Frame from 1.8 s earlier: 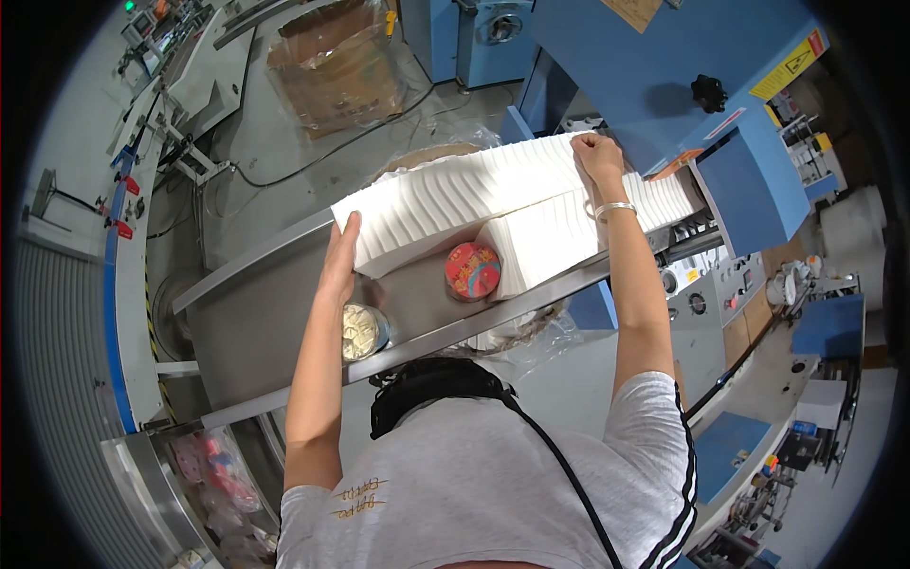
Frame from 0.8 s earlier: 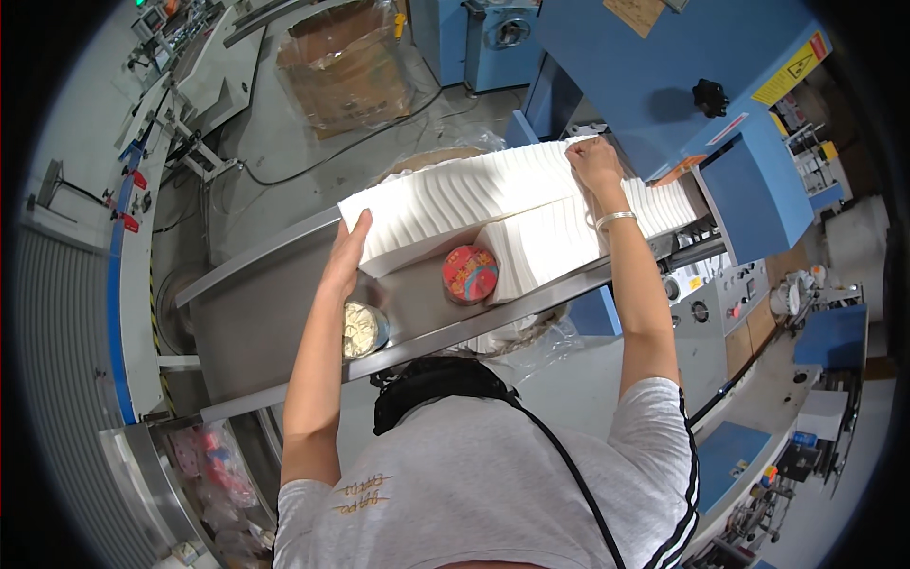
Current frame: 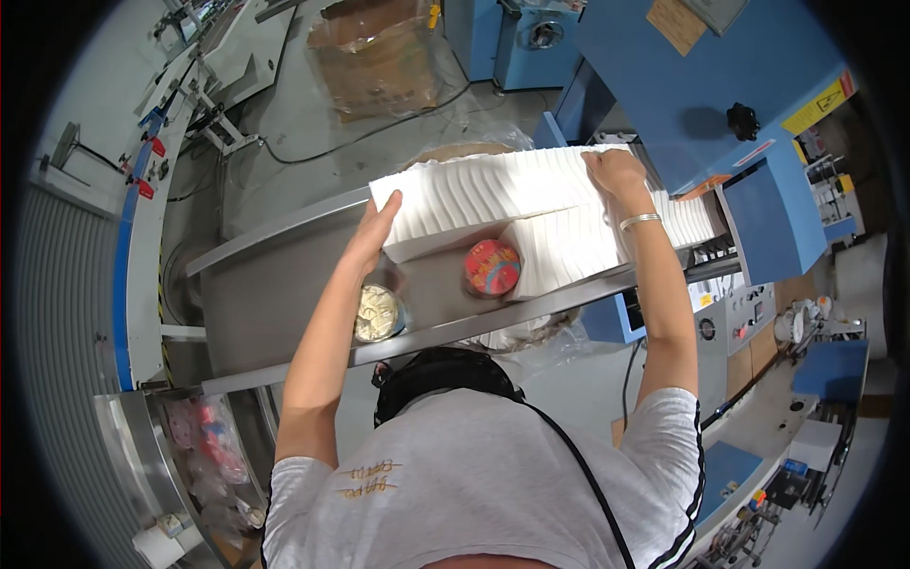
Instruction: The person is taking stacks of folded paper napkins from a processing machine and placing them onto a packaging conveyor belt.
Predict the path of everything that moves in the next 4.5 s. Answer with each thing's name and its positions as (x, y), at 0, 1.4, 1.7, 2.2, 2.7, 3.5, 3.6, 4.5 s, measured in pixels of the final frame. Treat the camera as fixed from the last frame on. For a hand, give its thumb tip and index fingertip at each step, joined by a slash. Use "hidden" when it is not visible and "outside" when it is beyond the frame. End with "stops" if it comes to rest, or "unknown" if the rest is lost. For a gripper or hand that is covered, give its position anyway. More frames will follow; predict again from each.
long stack of folded white napkins: (495, 193) (477, 195) (414, 208) (316, 250) (341, 245) (358, 252) (358, 253) hidden
left hand: (397, 193)/(385, 192) (416, 199)/(388, 197) (352, 216)/(341, 205) (250, 256)/(253, 243) (273, 258)/(274, 233) (262, 267)/(259, 246) (262, 267)/(259, 248) unknown
right hand: (584, 153)/(603, 165) (538, 173)/(575, 173) (481, 180)/(523, 177) (364, 240)/(405, 233) (412, 230)/(461, 229) (521, 220)/(530, 211) (522, 224)/(524, 219) (593, 164)/(593, 151)

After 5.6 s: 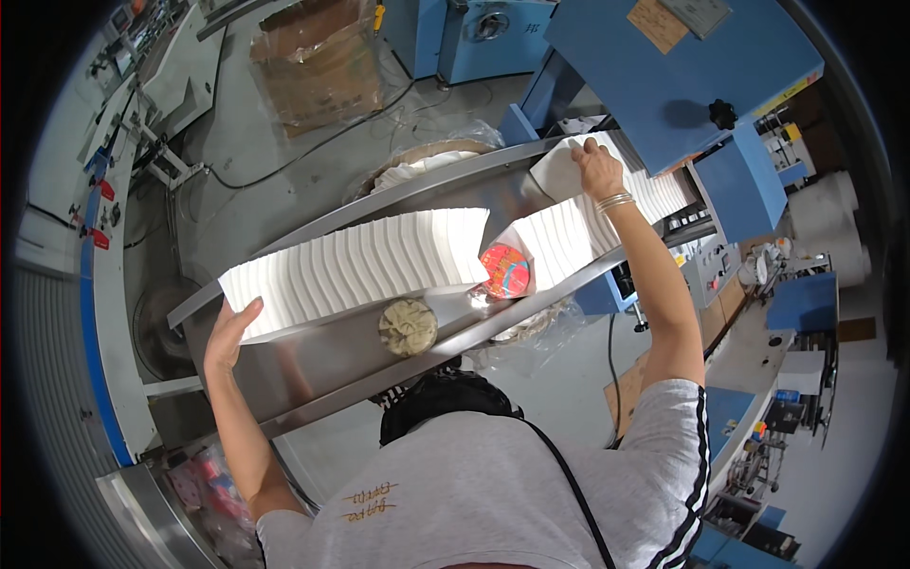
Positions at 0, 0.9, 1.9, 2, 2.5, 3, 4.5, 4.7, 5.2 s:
long stack of folded white napkins: (358, 269) (358, 260) (359, 265) (359, 266) (341, 273) (275, 323) (164, 448) (163, 507) (175, 540)
clear jar with pale yellow contents: (408, 326) (397, 327) (541, 178) (542, 180) (542, 180) (542, 180) hidden hidden hidden
right hand: (585, 167)/(577, 157) (394, 356)/(399, 305) (519, 179)/(534, 169) (495, 214)/(516, 225) (427, 249)/(462, 253) (364, 273)/(377, 269) (182, 416)/(171, 371) (152, 476)/(145, 457) (149, 513)/(148, 506)

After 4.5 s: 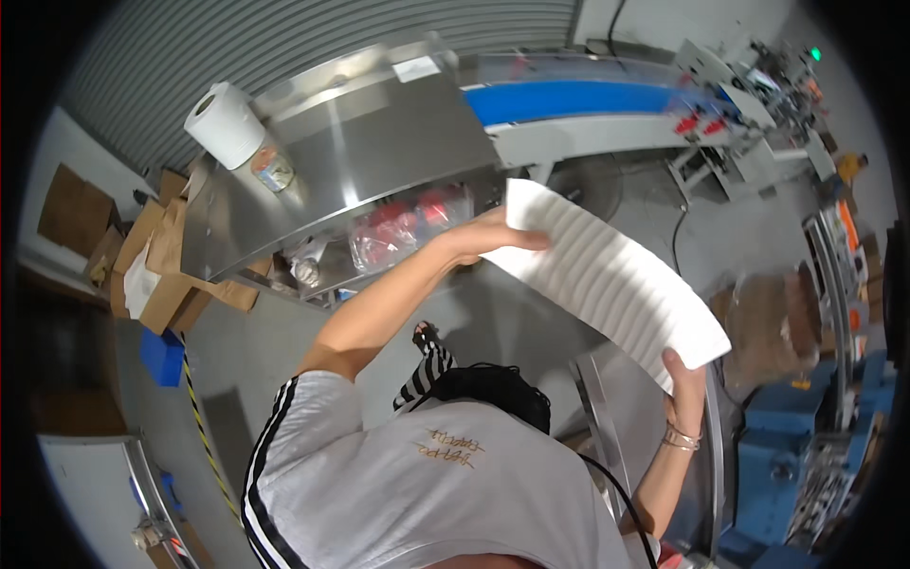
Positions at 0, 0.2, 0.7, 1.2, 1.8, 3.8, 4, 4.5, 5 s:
long stack of folded white napkins: (609, 280) (465, 181) (368, 144) (364, 142) (387, 133) (386, 125) (382, 124) (380, 124) (374, 129)
jar with red patterned lid: (272, 169) (272, 169) (272, 169) (276, 177) (282, 148) stops
small white napkin bundle: hidden hidden hidden hidden hidden (466, 87) (472, 96) (479, 111) (560, 74)
left hand: (553, 251)/(556, 219) (395, 174)/(403, 165) (322, 148)/(314, 149) (270, 173)/(266, 176) (450, 118)/(416, 95) (455, 135)/(454, 117) (457, 139)/(459, 120) (450, 133)/(443, 118) (447, 139)/(444, 119)
right hand: (668, 360)/(684, 331) (536, 203)/(543, 186) (420, 123)/(422, 121) (428, 117)/(431, 119) (469, 111)/(460, 126) (510, 105)/(506, 89) (474, 129)/(459, 113) (484, 114)/(483, 116) (500, 106)/(495, 88)

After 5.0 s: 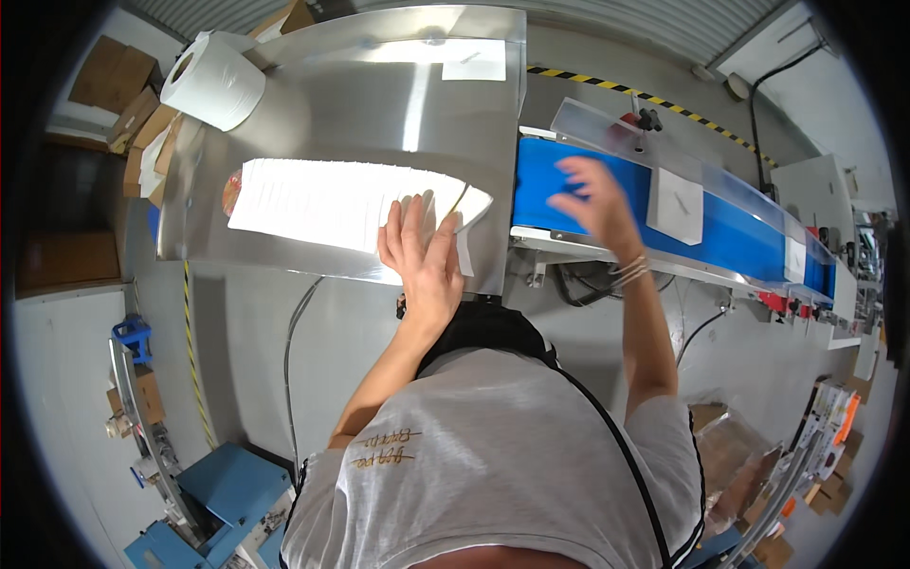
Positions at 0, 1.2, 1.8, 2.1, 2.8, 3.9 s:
long stack of folded white napkins: (346, 205) (340, 203) (340, 198) (334, 199) (328, 199) (318, 196)
small white napkin bundle: (472, 213) (785, 245) (785, 245) (785, 245) (785, 245) hidden
small white napkin bundle: hidden (542, 192) (695, 206) stops
small white napkin bundle: hidden hidden (457, 214) (586, 181) (694, 207) (694, 207)
small white napkin bundle: hidden hidden hidden hidden (523, 187) (723, 222)
left hand: (447, 245)/(454, 217) (428, 227)/(416, 202) (431, 232)/(425, 208) (413, 227)/(409, 204) (401, 223)/(391, 199) (386, 222)/(389, 202)
right hand: (562, 201)/(572, 166) (564, 170)/(568, 176) (472, 211)/(466, 181) (598, 166)/(608, 171) (541, 169)/(545, 169) (604, 168)/(632, 163)

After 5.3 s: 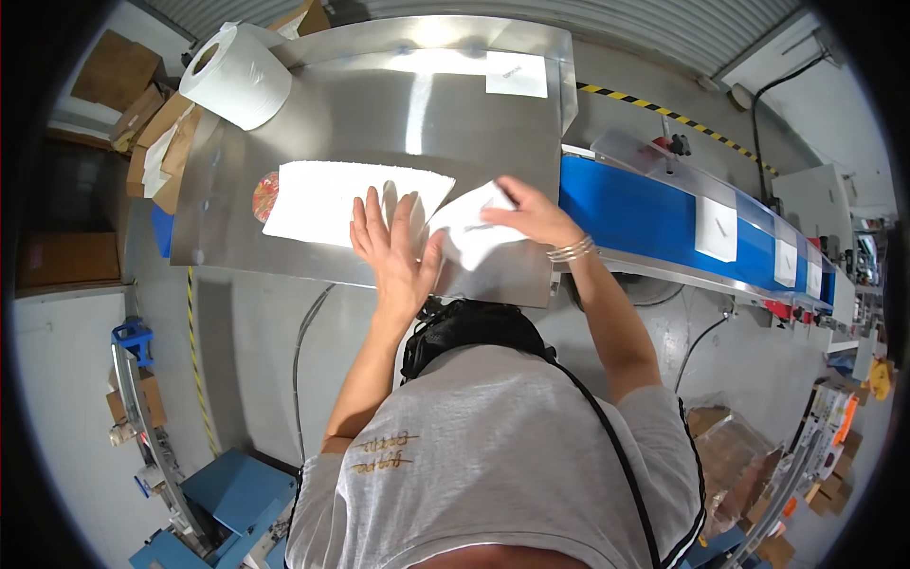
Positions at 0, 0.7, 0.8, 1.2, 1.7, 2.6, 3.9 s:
long stack of folded white napkins: (353, 203) (346, 205) (351, 201) (349, 203) (345, 201) (336, 201) (333, 201)
small white napkin bundle: (476, 225) (689, 219) (689, 219) (689, 219) (689, 219) (689, 219) hidden
small white napkin bundle: hidden (442, 216) (451, 213) (609, 196) (699, 222) stops
small white napkin bundle: hidden hidden hidden hidden (429, 207) (682, 217) (682, 217)
small white napkin bundle: hidden hidden hidden hidden hidden (430, 209) (713, 227)
left hand: (429, 232)/(416, 201) (420, 236)/(426, 217) (424, 235)/(423, 211) (406, 227)/(404, 204) (410, 230)/(414, 209) (397, 227)/(401, 207) (367, 215)/(364, 190)
right hand: (489, 212)/(487, 183) (482, 220)/(475, 184) (463, 221)/(453, 190) (624, 186)/(632, 189) (453, 216)/(445, 179) (445, 221)/(438, 182) (571, 181)/(576, 188)

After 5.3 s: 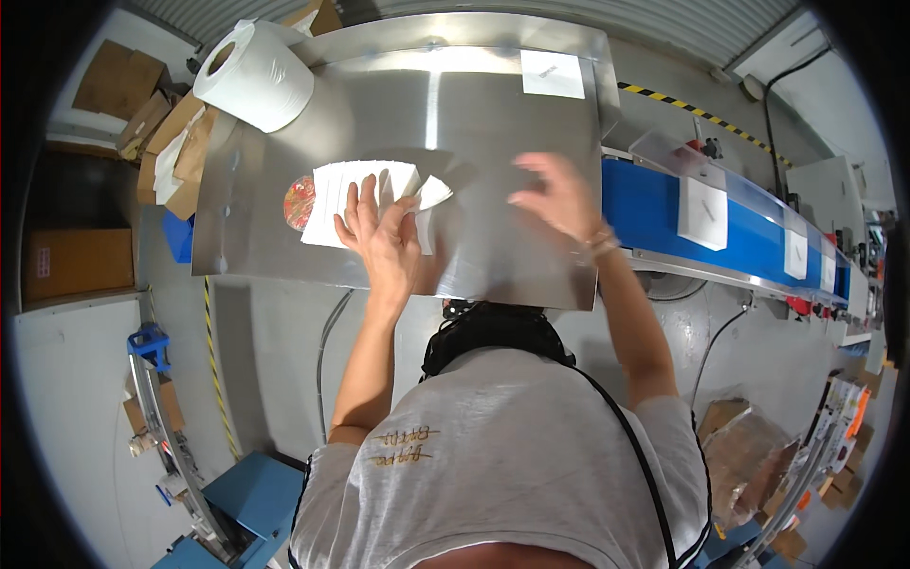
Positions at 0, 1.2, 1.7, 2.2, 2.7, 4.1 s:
small white napkin bundle: (432, 196) (796, 258) (796, 258) (796, 258) (796, 258) hidden
small white napkin bundle: hidden (419, 196) (641, 192) (724, 221) stops
small white napkin bundle: hidden hidden hidden (391, 198) (647, 195) (788, 250)
left hand: (403, 222)/(410, 200) (395, 216)/(390, 189) (371, 213)/(372, 192) (382, 214)/(375, 187) (359, 216)/(359, 193) (352, 214)/(357, 198)
right hand: (521, 197)/(527, 162) (426, 199)/(419, 166) (655, 181)/(671, 179) (413, 204)/(413, 175) (656, 186)/(676, 178) (502, 195)/(504, 155)

